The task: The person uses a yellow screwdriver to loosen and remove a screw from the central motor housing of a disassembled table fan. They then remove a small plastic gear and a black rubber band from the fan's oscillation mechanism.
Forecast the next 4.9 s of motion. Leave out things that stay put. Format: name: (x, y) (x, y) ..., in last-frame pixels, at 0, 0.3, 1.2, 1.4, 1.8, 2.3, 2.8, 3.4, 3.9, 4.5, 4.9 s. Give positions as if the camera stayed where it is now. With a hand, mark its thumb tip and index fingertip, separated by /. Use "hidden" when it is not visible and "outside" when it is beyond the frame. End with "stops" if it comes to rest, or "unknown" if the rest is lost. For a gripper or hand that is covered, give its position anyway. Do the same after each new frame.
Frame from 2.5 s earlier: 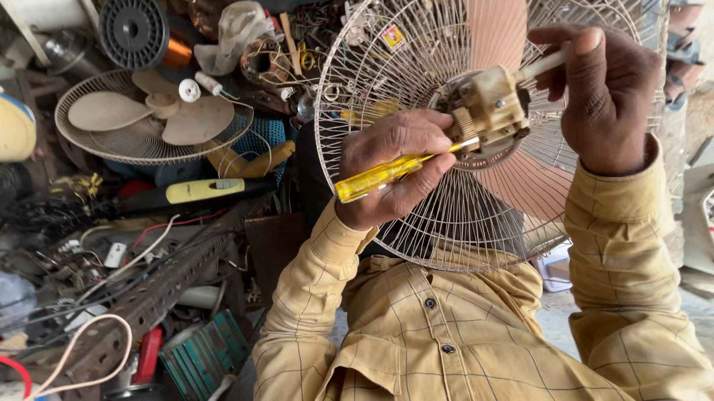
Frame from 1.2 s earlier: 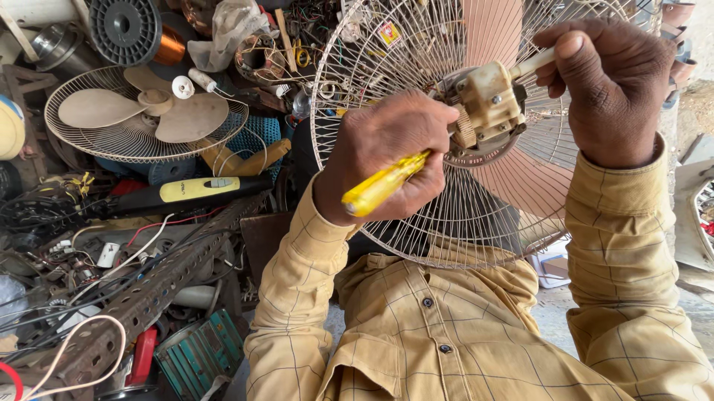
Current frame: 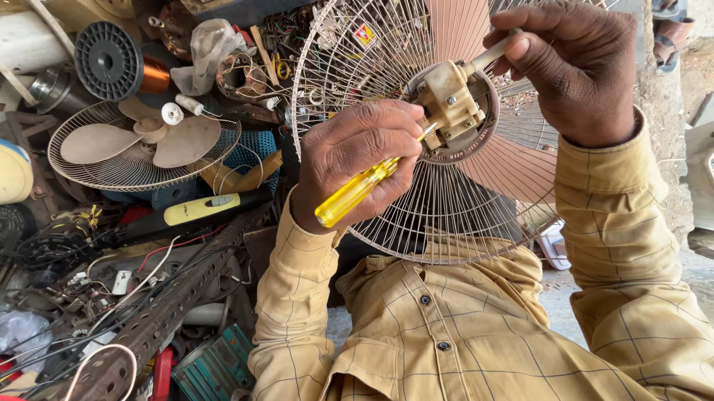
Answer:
yellow screwdriver: (368, 182) (337, 186) (334, 201) (350, 199) (356, 203) (352, 212) (345, 218) (345, 227) (362, 222) stops
table fan with pink blades and wire cage: (450, 111) (443, 113) (439, 120) stops
left hand: (413, 152)/(406, 149) (400, 150)/(392, 147) (387, 166)/(379, 168) (395, 168)/(389, 167) (399, 171)/(395, 174) (392, 175)/(393, 177) (386, 178)/(386, 178) (395, 182)/(395, 182) (408, 184)/(407, 181) (405, 182)/(405, 184) (413, 192)/(414, 185)
right hand: (516, 39)/(509, 21) (508, 42)/(499, 28) (502, 51)/(490, 31) (494, 52)/(486, 35) (494, 50)/(485, 37) (494, 57)/(482, 41) (491, 55)/(480, 40) (493, 52)/(484, 34) (495, 46)/(482, 41) (495, 51)/(481, 41) (501, 55)/(485, 42)

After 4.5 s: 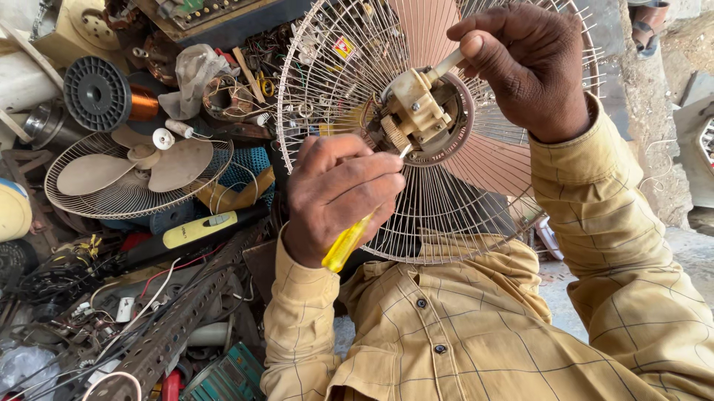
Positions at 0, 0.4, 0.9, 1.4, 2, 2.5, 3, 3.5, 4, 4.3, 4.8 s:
yellow screwdriver: (359, 225) (361, 225) (359, 231) (339, 208) (369, 177) (388, 154) (377, 178) (390, 144) (383, 143) (392, 175) (370, 179)
table fan with pink blades and wire cage: (423, 117) (424, 117) (425, 117) (437, 116) (435, 116) (430, 118) (442, 160) (467, 132) (466, 131) (463, 136) (464, 136)
left hand: (396, 181)/(396, 182) (405, 190)/(404, 183) (402, 189)/(400, 184) (383, 172)/(382, 165) (418, 167)/(375, 110) (436, 138)/(392, 89) (441, 187)/(417, 118) (436, 155)/(433, 88) (419, 126)/(407, 105) (431, 161)/(415, 148) (419, 164)/(388, 140)
right hand: (475, 46)/(461, 38) (481, 50)/(465, 39) (477, 38)/(465, 53) (462, 44)/(449, 45) (471, 33)/(458, 44) (484, 14)/(463, 34) (532, 88)/(501, 95) (567, 71)/(536, 73) (561, 66)/(537, 85) (583, 90)/(550, 91) (563, 96)/(539, 89)

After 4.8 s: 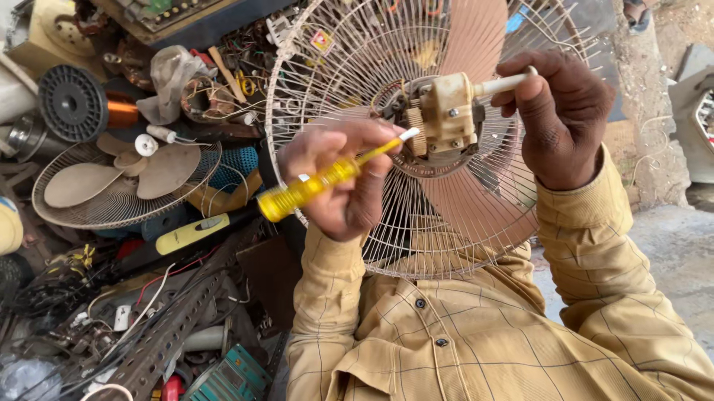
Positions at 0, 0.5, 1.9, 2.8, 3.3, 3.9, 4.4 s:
yellow screwdriver: (331, 178) (340, 211) (344, 196) (361, 199) (354, 201) (311, 195) (333, 212)
left hand: (380, 161)/(347, 137) (389, 173)/(366, 175) (383, 176)/(349, 152) (401, 175)/(379, 158) (400, 177)/(374, 156) (368, 155)/(339, 138) (379, 178)/(351, 160)
right hand: (531, 81)/(509, 75) (523, 80)/(510, 68) (522, 86)/(505, 74) (520, 90)/(505, 76) (525, 92)/(505, 78) (529, 92)/(507, 80) (537, 85)/(509, 92)

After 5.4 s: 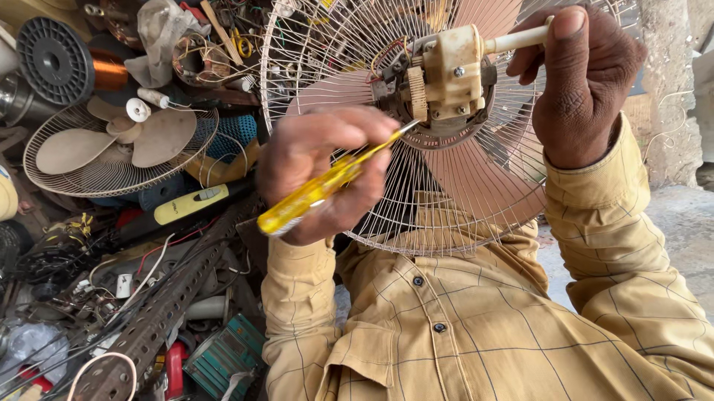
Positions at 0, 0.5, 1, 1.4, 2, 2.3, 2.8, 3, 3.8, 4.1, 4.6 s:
yellow screwdriver: (330, 182) (347, 182) (320, 189) (351, 192) (323, 183) (347, 193) (350, 196) (355, 189) (318, 183) (327, 153) (322, 141)
left hand: (384, 151)/(352, 130) (398, 151)/(372, 138) (365, 143)/(334, 134) (400, 148)/(372, 146) (363, 136)/(334, 127) (391, 154)/(365, 148) (395, 153)/(368, 152) (396, 143)/(376, 142) (369, 147)/(331, 123) (369, 142)/(336, 114) (363, 132)/(337, 118)
right hand: (573, 28)/(522, 56) (573, 33)/(518, 52) (571, 33)/(519, 54) (569, 31)/(516, 53) (568, 31)/(520, 54) (565, 30)/(518, 51) (565, 26)/(518, 52) (559, 28)/(514, 51) (559, 36)/(517, 42) (564, 30)/(519, 38) (556, 26)/(542, 29)

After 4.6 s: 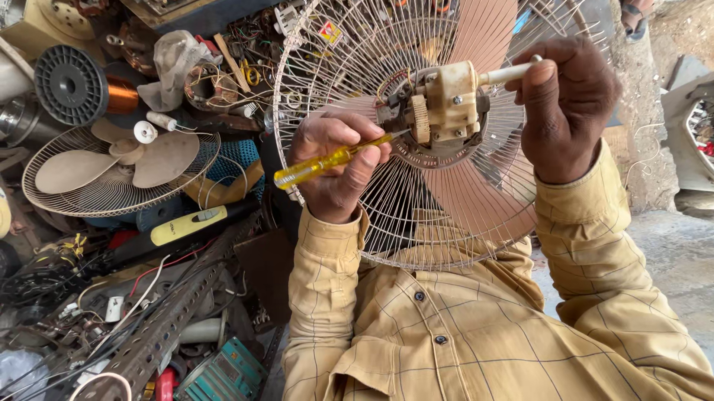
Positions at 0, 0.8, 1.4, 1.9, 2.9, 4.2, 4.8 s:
yellow screwdriver: (337, 159) (346, 155) (348, 145) (353, 160) (408, 231) (347, 143) (351, 145)
table fan with pink blades and wire cage: (440, 116) (439, 115) (441, 113) (446, 114) (461, 115) (445, 103) (447, 102)
left hand: (373, 152)/(351, 139) (389, 153)/(365, 138) (389, 140)/(365, 129) (403, 138)/(380, 128) (436, 166)/(437, 167) (390, 137)/(373, 130) (398, 136)/(381, 133)
right hand: (541, 64)/(528, 67) (551, 66)/(527, 66) (538, 64)/(528, 57) (519, 79)/(528, 43) (515, 75)/(532, 53) (577, 45)/(533, 57) (576, 49)/(539, 50)

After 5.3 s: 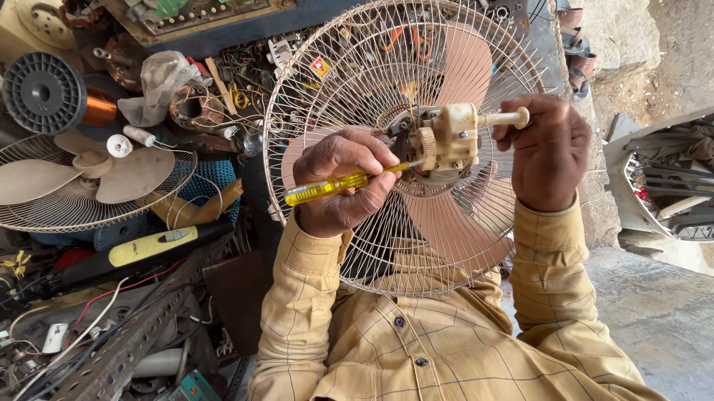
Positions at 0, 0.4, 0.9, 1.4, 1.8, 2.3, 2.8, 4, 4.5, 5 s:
yellow screwdriver: (347, 183) (350, 186) (350, 187) (348, 187) (349, 187) (340, 181) (349, 187) (345, 152) (347, 201) (355, 196)
left hand: (391, 180)/(375, 172) (392, 183)/(377, 175) (391, 185)/(376, 179) (389, 187)/(375, 179) (388, 185)/(374, 178) (381, 178)/(365, 174) (389, 172)/(376, 169) (387, 152)/(369, 154) (391, 176)/(377, 180) (388, 170)/(377, 175)
right hand: (545, 115)/(517, 121) (545, 119)/(513, 109) (524, 125)/(513, 112) (512, 118)/(498, 111) (521, 127)/(510, 109) (520, 116)/(501, 110) (530, 113)/(507, 109) stops

